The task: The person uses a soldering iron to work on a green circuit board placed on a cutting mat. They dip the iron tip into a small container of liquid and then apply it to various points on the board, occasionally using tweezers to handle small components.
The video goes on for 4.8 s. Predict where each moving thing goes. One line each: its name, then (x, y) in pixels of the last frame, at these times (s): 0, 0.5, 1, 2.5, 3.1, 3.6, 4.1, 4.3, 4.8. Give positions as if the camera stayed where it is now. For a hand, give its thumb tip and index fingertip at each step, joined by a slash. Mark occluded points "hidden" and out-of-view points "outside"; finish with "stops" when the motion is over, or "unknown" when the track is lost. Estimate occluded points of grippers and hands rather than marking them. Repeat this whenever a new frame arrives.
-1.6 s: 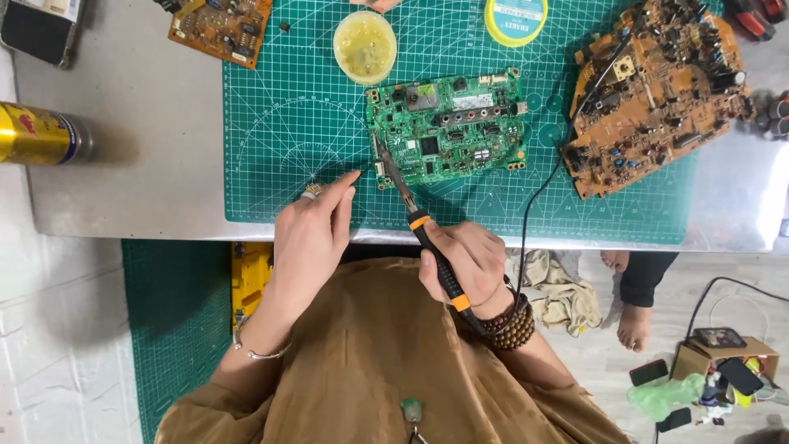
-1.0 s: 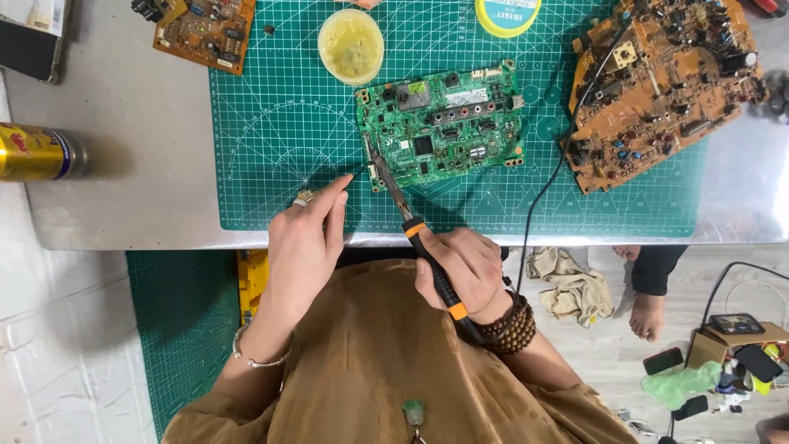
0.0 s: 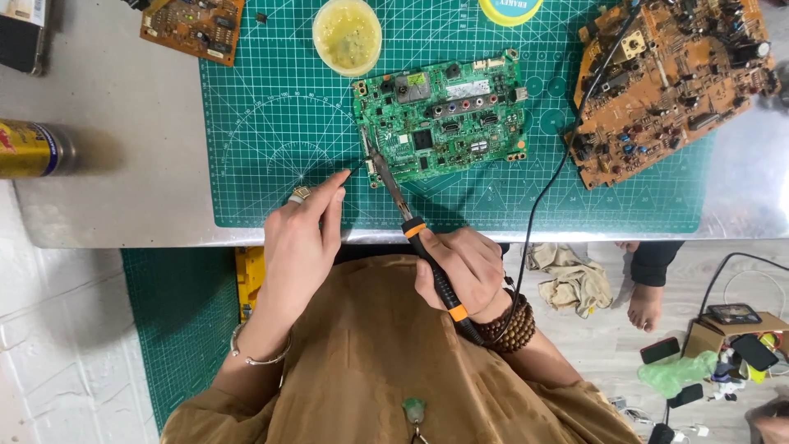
black and orange soldering iron: (423, 244) (419, 239) (421, 238) (456, 234) (452, 236) (452, 236) (456, 238) (469, 236) (485, 225)
black tweezers: (351, 169) (352, 167) (353, 170) (352, 172) (351, 174) (352, 173) (352, 173) (349, 176) (326, 160)
left hand: (339, 194)/(352, 176) (340, 196)/(353, 176) (343, 198)/(352, 176) (343, 199)/(350, 179) (344, 200)/(351, 179) (344, 199)/(351, 178) (347, 199)/(353, 179) (338, 200)/(344, 179) (329, 167)/(331, 155)
right hand: (425, 263)/(417, 236) (422, 258)/(415, 232) (422, 256)/(416, 229) (466, 240)/(456, 228) (462, 246)/(453, 235) (464, 246)/(454, 233) (463, 248)/(452, 228) (477, 248)/(462, 228) (487, 226)/(470, 206)

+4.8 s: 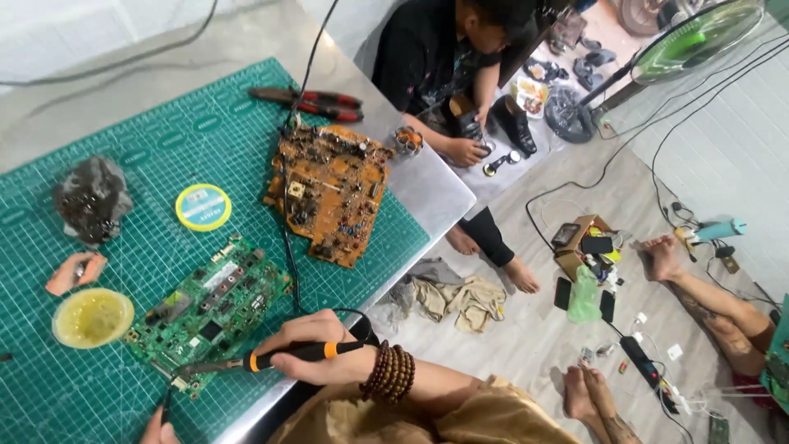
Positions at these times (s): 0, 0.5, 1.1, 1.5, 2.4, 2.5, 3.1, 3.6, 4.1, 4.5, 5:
black and orange soldering iron: (272, 358) (277, 358) (268, 354) (253, 375) (256, 402) (256, 402) (251, 400) (256, 403) (255, 404) (241, 407) (244, 409)
left hand: (171, 408)/(168, 397) (176, 418)/(172, 404) (176, 421)/(171, 401) (168, 426)/(165, 404) (163, 427)/(164, 404) stops
right hand: (270, 359)/(256, 354) (268, 360)/(257, 352) (270, 351)/(260, 345) (258, 377)/(245, 364) (262, 411)/(250, 397) (264, 407)/(252, 396) (260, 406)/(246, 393) (263, 412)/(252, 396) (262, 411)/(251, 396) (246, 413)/(238, 398) (249, 415)/(238, 401)

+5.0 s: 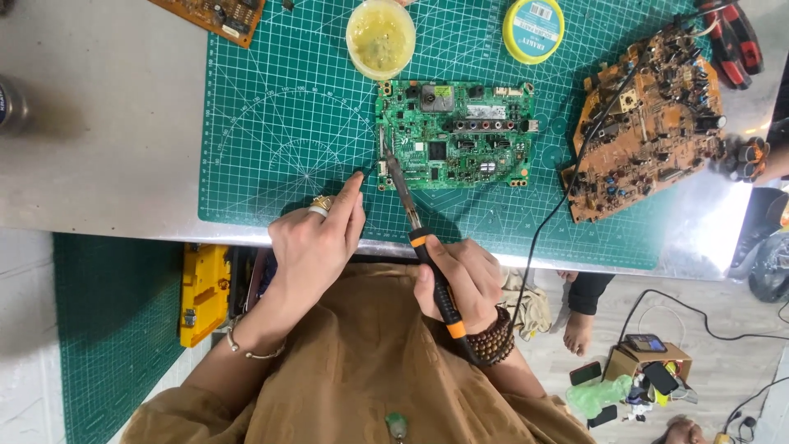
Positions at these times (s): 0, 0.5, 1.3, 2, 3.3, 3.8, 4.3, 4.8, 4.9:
black and orange soldering iron: (425, 255) (475, 233) (474, 236) (475, 236) (473, 243) stops
black tweezers: (364, 171) (336, 164) (343, 43) (340, 47) (386, 146) (384, 153) stops
left hand: (350, 198)/(362, 179) (332, 182)/(345, 170) (345, 47)/(338, 44) (350, 43)/(348, 40) (378, 153)/(373, 151) (378, 158)/(372, 154) stops
right hand: (429, 266)/(424, 243) (486, 241)/(479, 214) (479, 245)/(475, 222) (479, 247)/(477, 224) (478, 252)/(466, 230) (481, 256)/(466, 233) stops

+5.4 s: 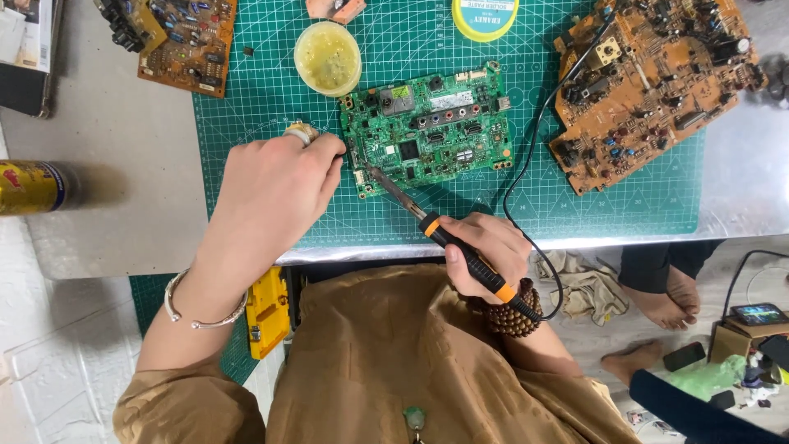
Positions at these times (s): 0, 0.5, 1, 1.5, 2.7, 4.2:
black tweezers: (341, 152) (338, 144) (315, 149) (327, 155) (330, 161) (331, 170)
left hand: (338, 159)/(334, 159) (335, 148)/(327, 149) (317, 149)/(317, 146) (323, 164)/(322, 159) (318, 178)/(318, 178) (317, 182)/(314, 191)
right hand: (455, 247)/(441, 228) (454, 247)/(439, 228) (452, 246)/(439, 227) (454, 241)/(445, 223) (437, 236)/(428, 217) (458, 232)/(451, 211)

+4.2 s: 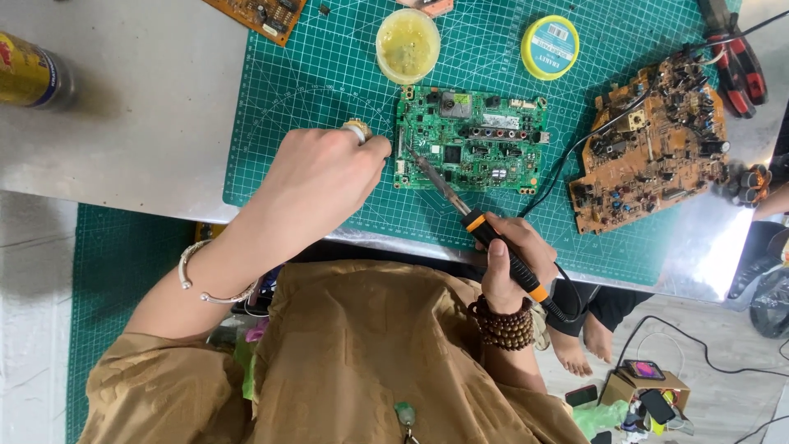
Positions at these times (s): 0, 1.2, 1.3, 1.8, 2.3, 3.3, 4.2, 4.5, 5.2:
black and orange soldering iron: (486, 234) (486, 236) (486, 237) (486, 237) (482, 231) (460, 239) (452, 239) (450, 237) (447, 245)
black tweezers: (391, 153) (387, 137) (387, 137) (386, 129) (376, 127) (376, 147) (382, 147) (382, 149) (373, 141)
left hand: (373, 161)/(366, 168) (380, 136)/(375, 137) (379, 137)/(374, 138) (380, 128)/(370, 137) (378, 130)/(377, 128) (370, 174)/(378, 155) (368, 175)/(386, 155) (364, 171)/(382, 148) (345, 169)/(371, 139)
right hand: (497, 241)/(487, 220) (498, 241)/(485, 220) (498, 241)/(486, 220) (498, 241)/(485, 220) (494, 233)/(482, 215) (464, 245)/(461, 224) (456, 249)/(452, 228) (451, 246)/(449, 225) (449, 253)/(446, 230)

